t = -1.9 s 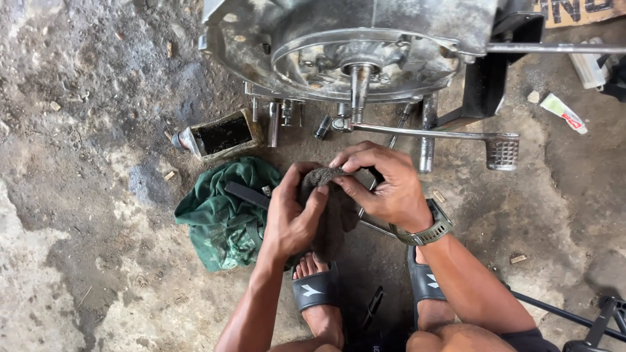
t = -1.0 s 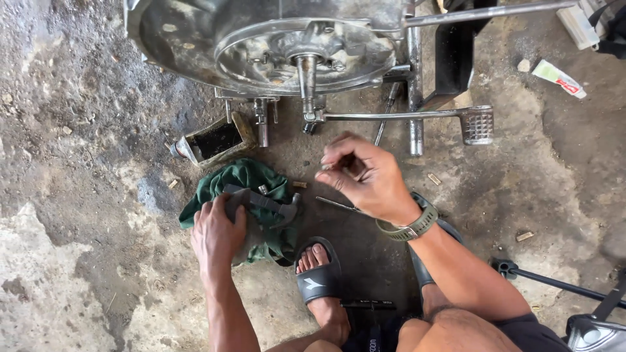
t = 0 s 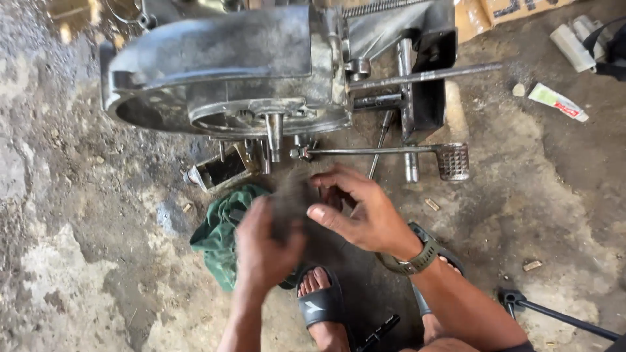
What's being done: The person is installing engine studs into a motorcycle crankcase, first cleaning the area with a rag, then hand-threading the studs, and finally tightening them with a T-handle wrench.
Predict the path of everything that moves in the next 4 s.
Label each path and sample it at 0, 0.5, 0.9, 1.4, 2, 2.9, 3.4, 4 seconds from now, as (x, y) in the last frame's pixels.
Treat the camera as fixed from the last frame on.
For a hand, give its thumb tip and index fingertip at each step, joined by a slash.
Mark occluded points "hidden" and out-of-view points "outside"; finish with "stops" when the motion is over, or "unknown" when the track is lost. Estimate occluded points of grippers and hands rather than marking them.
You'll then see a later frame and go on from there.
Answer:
gray-brown rag: (291, 203) (341, 154) (339, 158) (315, 187) (250, 237) stops
left hand: (296, 224)/(286, 211) (349, 163)/(339, 144) (348, 164)/(336, 146) (330, 187)/(334, 176) (237, 234)/(236, 233) (321, 200)/(339, 172) (328, 185)/(348, 165) (326, 185)/(344, 161)
right hand: (312, 210)/(311, 188) (359, 121)/(354, 110) (363, 122)/(353, 109) (411, 116)/(390, 102) (367, 127)/(370, 123) (361, 113)/(359, 114) stops

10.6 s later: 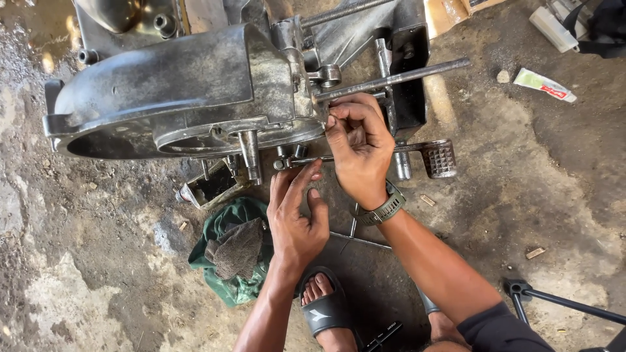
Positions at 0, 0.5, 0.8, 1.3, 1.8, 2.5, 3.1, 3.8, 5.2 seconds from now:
T-handle socket wrench: (355, 217) (355, 217) (355, 217) (355, 217) (355, 217) (355, 217) (361, 187) (334, 277) (348, 252)
left hand: (311, 192)/(320, 160) (309, 192)/(318, 160) (308, 193)/(316, 163) (308, 193)/(316, 162) (308, 195)/(315, 162) (301, 196)/(304, 173) (364, 210)/(352, 207) (340, 305)/(338, 303) (360, 258)/(361, 255)
right hand: (335, 115)/(335, 116) (335, 116)/(337, 116) (334, 115)/(335, 114) (335, 114)/(335, 112) (333, 117)/(336, 116) (337, 114)/(337, 116) (364, 193)/(364, 192) (329, 239)/(333, 262) (331, 191)/(334, 190)

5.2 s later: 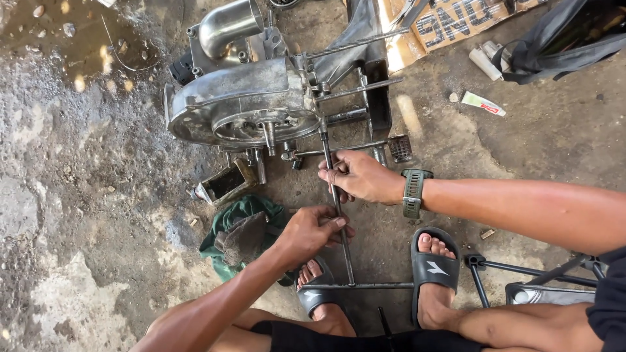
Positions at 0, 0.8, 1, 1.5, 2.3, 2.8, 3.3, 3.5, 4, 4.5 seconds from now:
left hand: (346, 220)/(347, 221) (353, 225)/(345, 225) (355, 217)/(349, 224) (357, 230)/(361, 220) (350, 233)/(355, 231) (348, 295)/(368, 270) (366, 285)/(332, 299) (363, 281)/(335, 304) (341, 250)/(350, 282) (364, 279)/(333, 281)
right hand: (324, 171)/(327, 172) (321, 169)/(327, 179) (317, 168)/(325, 174) (323, 166)/(328, 175) (317, 168)/(329, 174) (315, 169)/(328, 180) (318, 165)/(320, 175) (320, 166)/(319, 175) (321, 163)/(316, 174) (322, 154)/(313, 171)

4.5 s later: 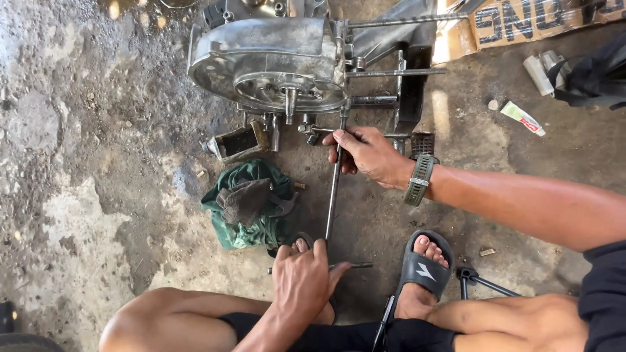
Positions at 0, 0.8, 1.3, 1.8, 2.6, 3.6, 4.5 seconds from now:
left hand: (349, 265)/(319, 261) (331, 260)/(346, 255) (337, 261)/(329, 257) (332, 243)/(351, 229) (314, 263)/(364, 258) (301, 278)/(325, 271) (352, 265)/(326, 246)
right hand: (337, 134)/(325, 148) (342, 134)/(336, 139) (343, 130)/(332, 150) (334, 156)/(328, 172) (336, 182)/(329, 202) (337, 175)/(327, 195) (338, 167)/(326, 190)

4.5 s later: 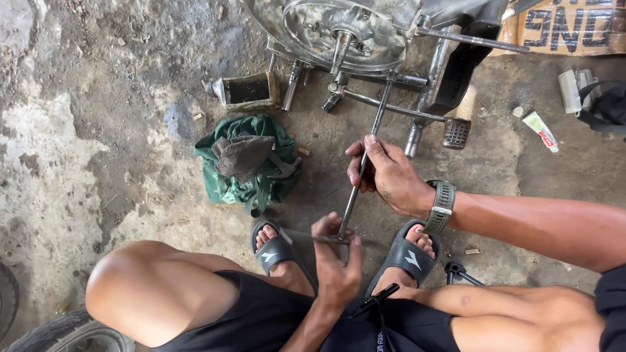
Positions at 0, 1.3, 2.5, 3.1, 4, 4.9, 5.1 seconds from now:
left hand: (358, 239)/(336, 215) (355, 230)/(345, 212) (326, 228)/(355, 256) (307, 230)/(342, 247) (345, 235)/(358, 220) (321, 245)/(339, 245) (339, 230)/(356, 220)
right hand: (369, 135)/(349, 157) (374, 126)/(352, 148) (373, 123)/(353, 145) (375, 120)/(354, 144) (379, 115)/(356, 138) stops

